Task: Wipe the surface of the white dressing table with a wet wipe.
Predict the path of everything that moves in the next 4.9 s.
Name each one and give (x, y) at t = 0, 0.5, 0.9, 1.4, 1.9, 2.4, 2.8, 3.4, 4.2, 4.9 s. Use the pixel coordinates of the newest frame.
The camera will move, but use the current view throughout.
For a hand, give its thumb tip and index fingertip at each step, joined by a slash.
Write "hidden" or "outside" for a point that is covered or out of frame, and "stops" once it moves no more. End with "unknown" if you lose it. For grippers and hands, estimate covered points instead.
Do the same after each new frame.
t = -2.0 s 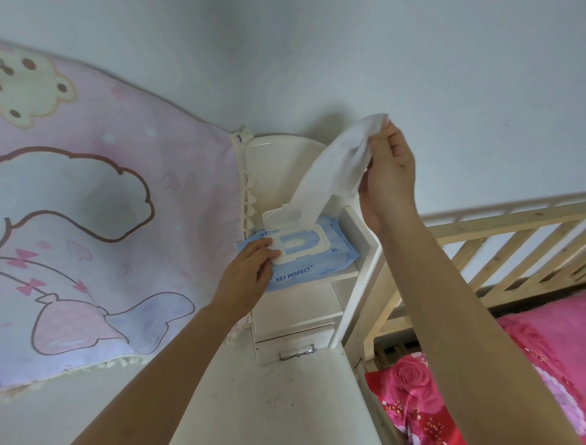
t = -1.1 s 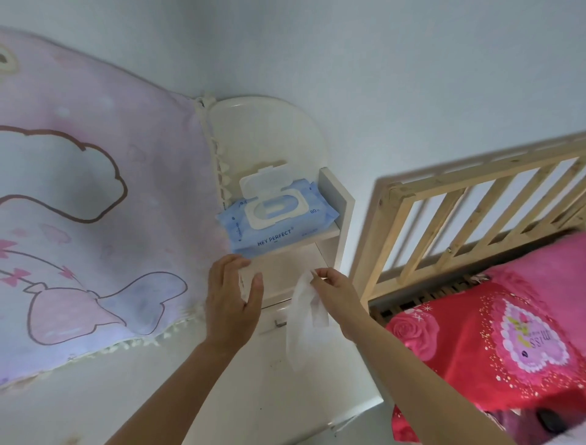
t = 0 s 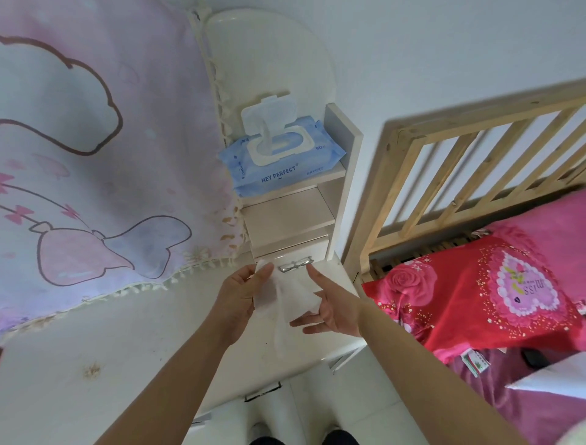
white wet wipe: (288, 301) (301, 339) (342, 291) (330, 323) (285, 297) (313, 290) (276, 286) (242, 297) (258, 292) (254, 314)
left hand: (270, 264)/(277, 271) (275, 311)/(277, 313) (259, 334)/(254, 328) (250, 338)/(246, 321) (246, 336)/(246, 320) (243, 339)/(246, 320) (241, 342)/(246, 320) (219, 340)/(222, 324) (217, 337)/(223, 323) (192, 358)/(198, 339)
right hand: (305, 269)/(291, 297) (318, 313)/(316, 310) (327, 316)/(325, 305) (318, 316)/(339, 296) (281, 297)/(278, 286) (307, 288)/(311, 271) (293, 281)/(283, 272) (259, 300)/(248, 293) (278, 302)/(266, 283) (270, 327)/(263, 307)

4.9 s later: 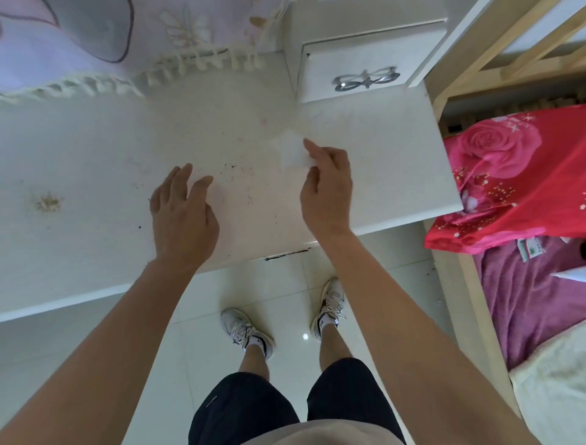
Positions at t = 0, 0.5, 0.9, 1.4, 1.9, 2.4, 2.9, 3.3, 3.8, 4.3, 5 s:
white wet wipe: (295, 151) (261, 193) (336, 153) (195, 159) (244, 129) (220, 108) (251, 77) (260, 69) (148, 107) (140, 89) (30, 110)
left hand: (197, 205)/(203, 180) (188, 219)/(165, 187) (170, 222)/(139, 198) (146, 212)/(125, 190) (117, 205)/(112, 189) (100, 188)/(104, 191) (97, 164)/(104, 158) (96, 150)/(98, 143) (88, 149)/(98, 144) (51, 157)/(73, 145) outside
right hand: (320, 176)/(310, 143) (273, 228)/(263, 197) (351, 164)/(351, 138) (220, 178)/(203, 156) (257, 155)/(253, 127) (233, 131)/(225, 107) (258, 100)/(264, 78) (262, 97)/(272, 71) (168, 112)/(157, 103) (159, 114)/(143, 94) (58, 140)/(38, 121)

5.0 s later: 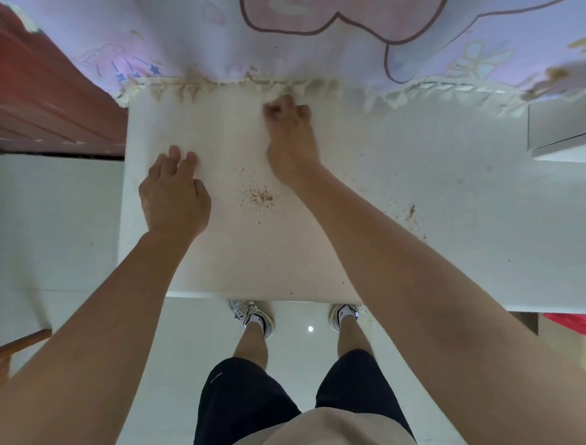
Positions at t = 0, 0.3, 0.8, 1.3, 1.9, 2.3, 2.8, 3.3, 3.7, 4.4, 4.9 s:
white wet wipe: (275, 101) (369, 112) (321, 167) (413, 191) (462, 223) (474, 220) (332, 220) (430, 204) (325, 167) (305, 197) (355, 182)
left hand: (189, 181)/(188, 156) (194, 186)/(188, 156) (215, 196)/(208, 168) (303, 235)/(306, 221) (298, 232)/(301, 215) (299, 238)/(300, 219) (246, 240)/(266, 208) (204, 235)/(212, 209) (201, 231)/(211, 211) (210, 228)/(215, 205) (172, 239)/(172, 205)
right hand: (290, 137)/(271, 111) (390, 146)/(377, 113) (353, 187)/(335, 155) (416, 234)/(421, 195) (461, 262)/(470, 232) (495, 248)/(507, 215) (329, 262)/(335, 224) (404, 239)/(424, 204) (350, 213)/(341, 167) (314, 238)/(303, 203) (342, 226)/(353, 189)

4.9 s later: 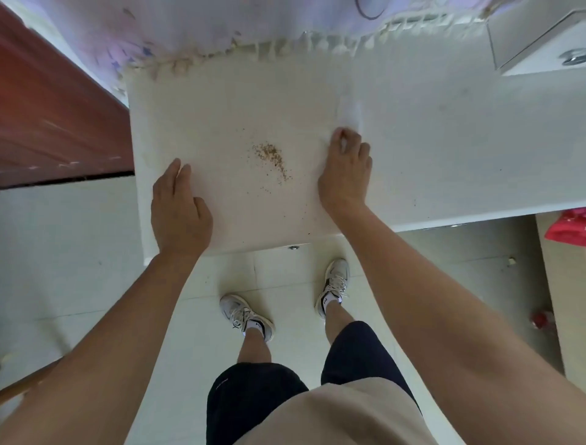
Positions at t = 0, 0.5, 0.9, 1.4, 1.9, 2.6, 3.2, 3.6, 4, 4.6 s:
white wet wipe: (346, 121) (304, 100) (203, 111) (394, 179) (245, 172) (179, 170) (235, 160) (131, 203) (178, 145) (120, 195)
left hand: (188, 200)/(182, 170) (147, 216)/(150, 197) (147, 219)/(151, 200) (158, 226)/(149, 198) (146, 231)/(140, 213) (134, 252)/(141, 234) (124, 250)/(138, 236) (124, 259)/(133, 245) (124, 256)/(136, 241) (125, 253)/(137, 237)
right hand: (342, 166)/(346, 130) (313, 147)/(307, 104) (212, 157)/(199, 124) (375, 225)/(386, 186) (267, 208)/(257, 167) (186, 209)/(176, 175) (247, 176)/(240, 148) (148, 203)/(132, 191) (188, 138)/(181, 128) (147, 183)/(113, 177)

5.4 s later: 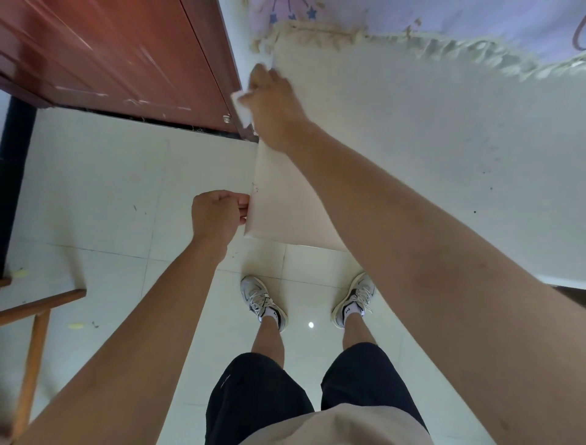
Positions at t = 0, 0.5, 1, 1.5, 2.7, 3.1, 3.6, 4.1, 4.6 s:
white wet wipe: (244, 103) (288, 97) (260, 195) (424, 201) hidden hidden hidden hidden outside
left hand: (231, 212)/(249, 201) (227, 231)/(246, 217) (211, 234)/(224, 229) (234, 231)/(251, 216) unknown
right hand: (261, 106)/(244, 93) (319, 123)/(299, 95) (298, 208)/(275, 197) (432, 230)/(432, 199) unknown

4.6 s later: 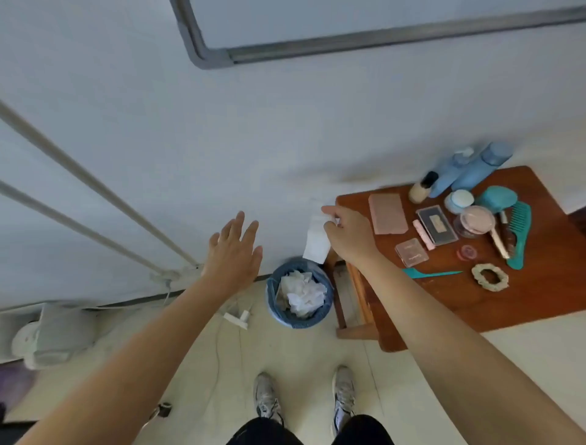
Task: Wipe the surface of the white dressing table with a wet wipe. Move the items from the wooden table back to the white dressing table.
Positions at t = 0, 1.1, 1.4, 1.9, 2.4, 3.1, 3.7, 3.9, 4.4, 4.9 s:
white wet wipe: (318, 236) (303, 297) (303, 297) (303, 297) (303, 297) hidden hidden hidden hidden hidden
blue pump bottle: (449, 172) (449, 172) (449, 172) (449, 172) (449, 172) (449, 172) (489, 155) outside outside hidden
blue bottle with wide cap: (481, 167) (481, 167) (481, 167) (481, 167) (481, 167) (481, 167) (550, 154) outside outside hidden
left hand: (259, 245)/(253, 218) (274, 320)/(274, 300) (266, 273)/(260, 252) (398, 184)/(390, 138) (566, 218)/(551, 168) (476, 169)/(467, 144) (516, 159)/(516, 139) outside outside unknown
right hand: (330, 221)/(321, 206) (312, 309)/(310, 291) (309, 275)/(310, 263) (493, 221)/(524, 185) outside (505, 163)/(510, 137) (567, 157)/outside outside outside unknown

